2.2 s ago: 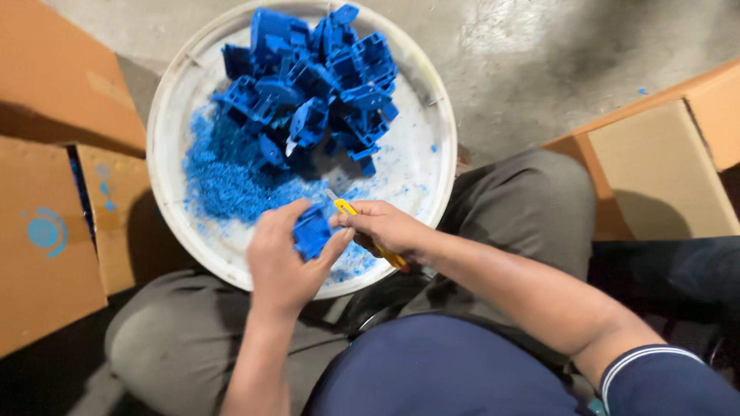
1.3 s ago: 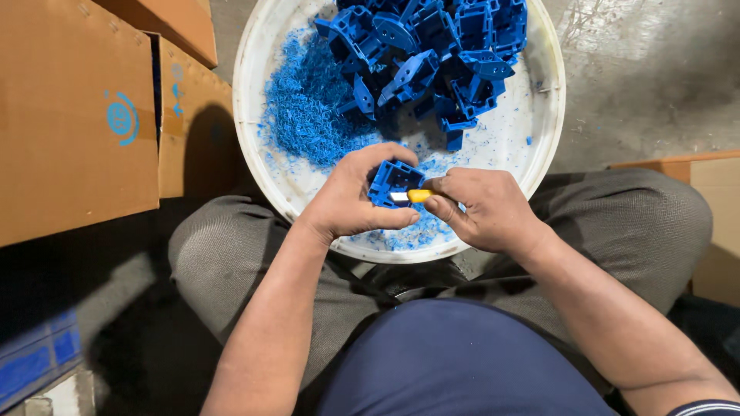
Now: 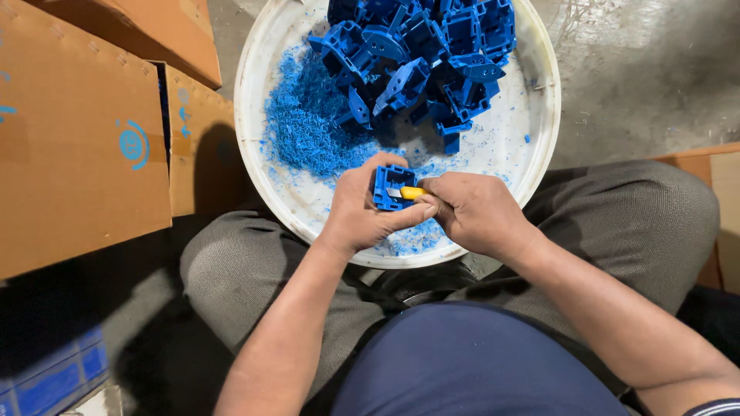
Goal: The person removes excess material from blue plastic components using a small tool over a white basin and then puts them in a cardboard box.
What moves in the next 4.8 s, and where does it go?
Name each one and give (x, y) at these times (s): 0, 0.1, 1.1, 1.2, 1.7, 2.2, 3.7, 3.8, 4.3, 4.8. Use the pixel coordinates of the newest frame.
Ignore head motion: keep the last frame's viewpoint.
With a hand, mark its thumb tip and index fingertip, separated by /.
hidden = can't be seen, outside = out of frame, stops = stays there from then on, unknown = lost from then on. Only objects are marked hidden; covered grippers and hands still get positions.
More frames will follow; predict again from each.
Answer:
yellow utility knife: (415, 193) (418, 191) (428, 195) (427, 194) (423, 192) (422, 193) (425, 188) (424, 188) (421, 192) (420, 179)
left hand: (431, 210)/(410, 176) (436, 211)/(410, 177) (428, 218)/(410, 173) (428, 218)/(411, 173) (425, 213)/(406, 170) (422, 214)/(406, 172) (416, 203)/(401, 169) (417, 204)/(402, 169) (418, 208)/(406, 171) (433, 199)/(401, 168)
right hand: (423, 203)/(422, 192) (423, 199)/(429, 197) (433, 201)/(429, 190) (430, 202)/(427, 189) (426, 201)/(421, 189) (426, 203)/(423, 191) (427, 188)/(437, 195) (426, 190)/(436, 194) (421, 198)/(422, 189) (427, 182)/(420, 180)

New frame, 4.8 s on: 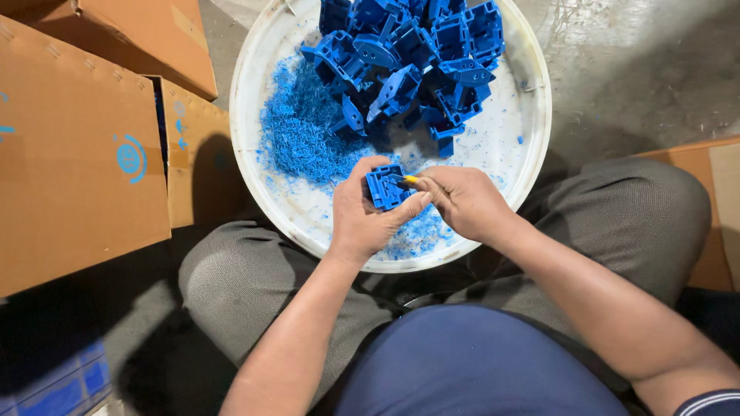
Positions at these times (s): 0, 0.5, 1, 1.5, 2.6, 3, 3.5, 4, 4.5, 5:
yellow utility knife: (414, 180) (411, 186) (411, 187) (409, 181) (416, 191) (416, 191) (416, 192) (414, 202) (417, 197) (421, 197)
left hand: (427, 200)/(394, 171) (430, 203)/(397, 170) (433, 205)/(399, 169) (423, 194)/(395, 166) (423, 213)/(401, 175) (424, 211)/(402, 175) (425, 210)/(403, 175) (417, 219)/(402, 179) (411, 220)/(403, 177) (416, 223)/(410, 175)
right hand: (421, 183)/(414, 181) (420, 185)/(420, 193) (417, 188)/(423, 193) (414, 180)/(418, 200) (423, 200)/(416, 180) (424, 200)/(417, 181) (428, 194)/(420, 185) (421, 206)/(428, 210) (422, 204)/(420, 189) (427, 203)/(430, 189)

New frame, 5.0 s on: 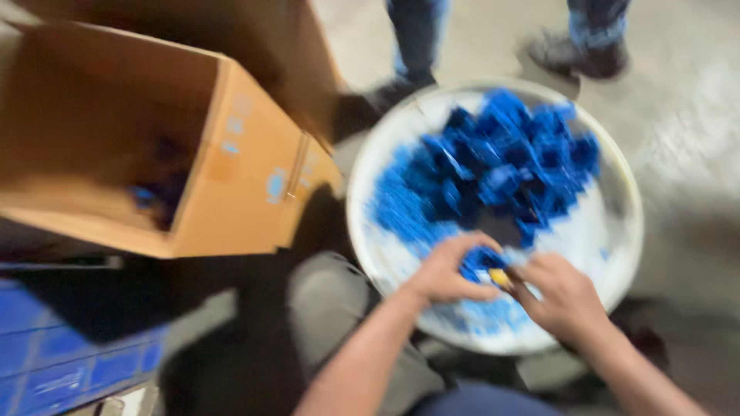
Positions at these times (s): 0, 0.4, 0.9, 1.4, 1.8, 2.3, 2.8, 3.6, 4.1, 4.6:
yellow utility knife: (501, 277) (495, 270) (496, 267) (494, 263) (488, 274) (536, 273) (525, 256) (542, 254) (507, 269) (500, 275)
blue plastic housing: (481, 265) (480, 258) (471, 254) (470, 254) (473, 259) (493, 267) (479, 265) (460, 254) (465, 257) (479, 270)
left hand: (493, 298)/(495, 256) (497, 287)/(492, 250) (494, 284)/(484, 246) (491, 284)/(486, 243) (494, 288)/(488, 247) (512, 306)/(506, 257) (497, 303)/(490, 251) (478, 274)/(461, 237) (491, 286)/(473, 238) (473, 286)/(473, 242)
right hand: (505, 284)/(510, 273) (504, 283)/(501, 264) (504, 277)/(504, 265) (496, 268)/(500, 262) (494, 278)/(507, 279) (517, 281)/(525, 265) (508, 263)/(506, 251) (527, 260)/(530, 243) (508, 276)/(502, 263) (484, 289)/(490, 245)

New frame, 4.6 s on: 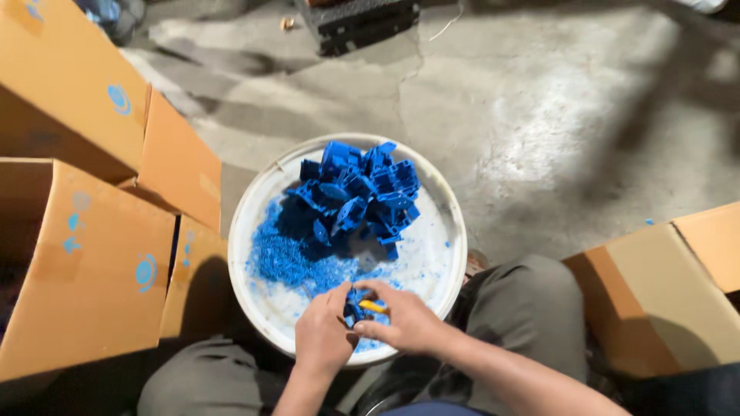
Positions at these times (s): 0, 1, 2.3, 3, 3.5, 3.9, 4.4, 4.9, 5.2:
yellow utility knife: (373, 306) (381, 302) (370, 329) (375, 310) (378, 312) (380, 308) (377, 317) (378, 317) (384, 307)
blue plastic housing: (357, 307) (342, 314) (328, 308) (344, 316) (346, 315) (339, 324) (349, 329) stops
left hand: (357, 324)/(347, 284) (335, 295)/(336, 285) (336, 293)/(328, 287) (326, 290)/(334, 303) (332, 290)/(335, 305) (325, 294)/(337, 300) (339, 297)/(350, 303) stops
right hand: (362, 324)/(359, 283) (370, 321)/(369, 293) (366, 334)/(358, 329) (353, 325)/(373, 311) (354, 326)/(383, 318) (358, 325)/(375, 313) (355, 331)/(380, 321) (356, 327)/(380, 326) (364, 327)/(372, 313)

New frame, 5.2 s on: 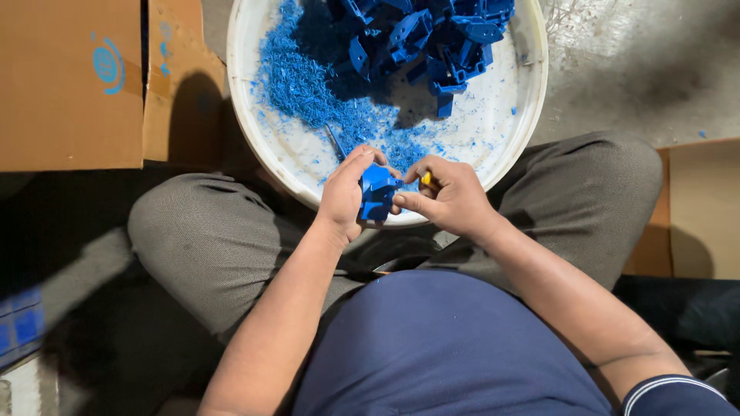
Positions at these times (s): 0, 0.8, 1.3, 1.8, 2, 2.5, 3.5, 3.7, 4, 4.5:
yellow utility knife: (427, 179) (433, 150) (462, 107) (416, 183) (415, 179) (411, 178) (403, 176) (402, 177) (404, 189) (416, 176)
blue plastic housing: (378, 193) outside hidden hidden hidden hidden hidden hidden hidden hidden
blue plastic housing: (446, 94) (446, 94) (446, 94) (389, 158) (389, 152) (383, 167) (369, 190) (368, 188) (368, 189) (382, 179)
left hand: (366, 155)/(378, 163) outside (396, 168)/(389, 163) (395, 159)/(399, 154) (384, 154)/(393, 137) (379, 169)/(393, 153) (381, 146)/(380, 149) (382, 146)/(378, 149) (381, 143)/(376, 149) (366, 138)/(379, 139)
right hand: (398, 198)/(409, 183) (422, 164)/(426, 149) (452, 122)/(454, 98) (413, 182)/(409, 163) (397, 191)/(399, 164) (417, 165)/(406, 155) (379, 220)/(402, 178) (377, 216)/(402, 180) (375, 212)/(406, 194) (395, 188)/(410, 187)

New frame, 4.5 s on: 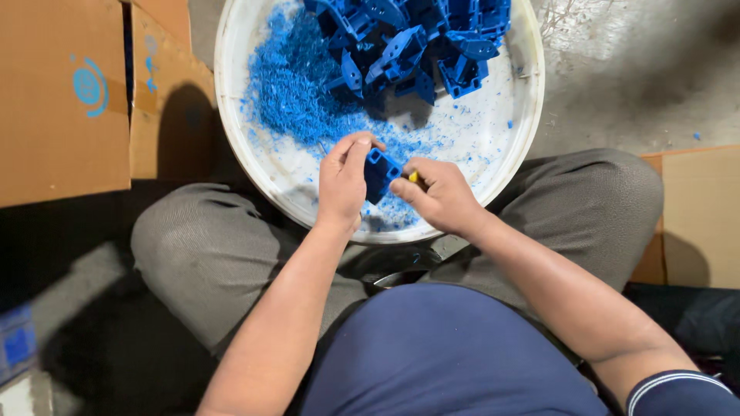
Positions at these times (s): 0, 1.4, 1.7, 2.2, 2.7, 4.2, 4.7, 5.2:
yellow utility knife: (414, 177) (409, 170) (412, 174) (421, 182) (427, 189) (421, 167) (414, 170) (415, 170)
blue plastic housing: (380, 174) (387, 181) (388, 182) (387, 180) (396, 197) (402, 178) (393, 166) (399, 161)
left hand: (364, 139)/(377, 141) (367, 144)/(376, 157) (371, 143)/(380, 159) (380, 151)/(386, 163) (392, 156)/(391, 177) (387, 162)/(385, 152) (376, 143)/(380, 164) (378, 139)/(379, 160)
right hand: (393, 189)/(407, 189) (379, 195)/(413, 175) (379, 196)/(409, 176) (379, 192)/(412, 182) (407, 191)/(420, 199) (394, 190)/(418, 167) (388, 188)/(421, 174) (389, 184)/(416, 180)

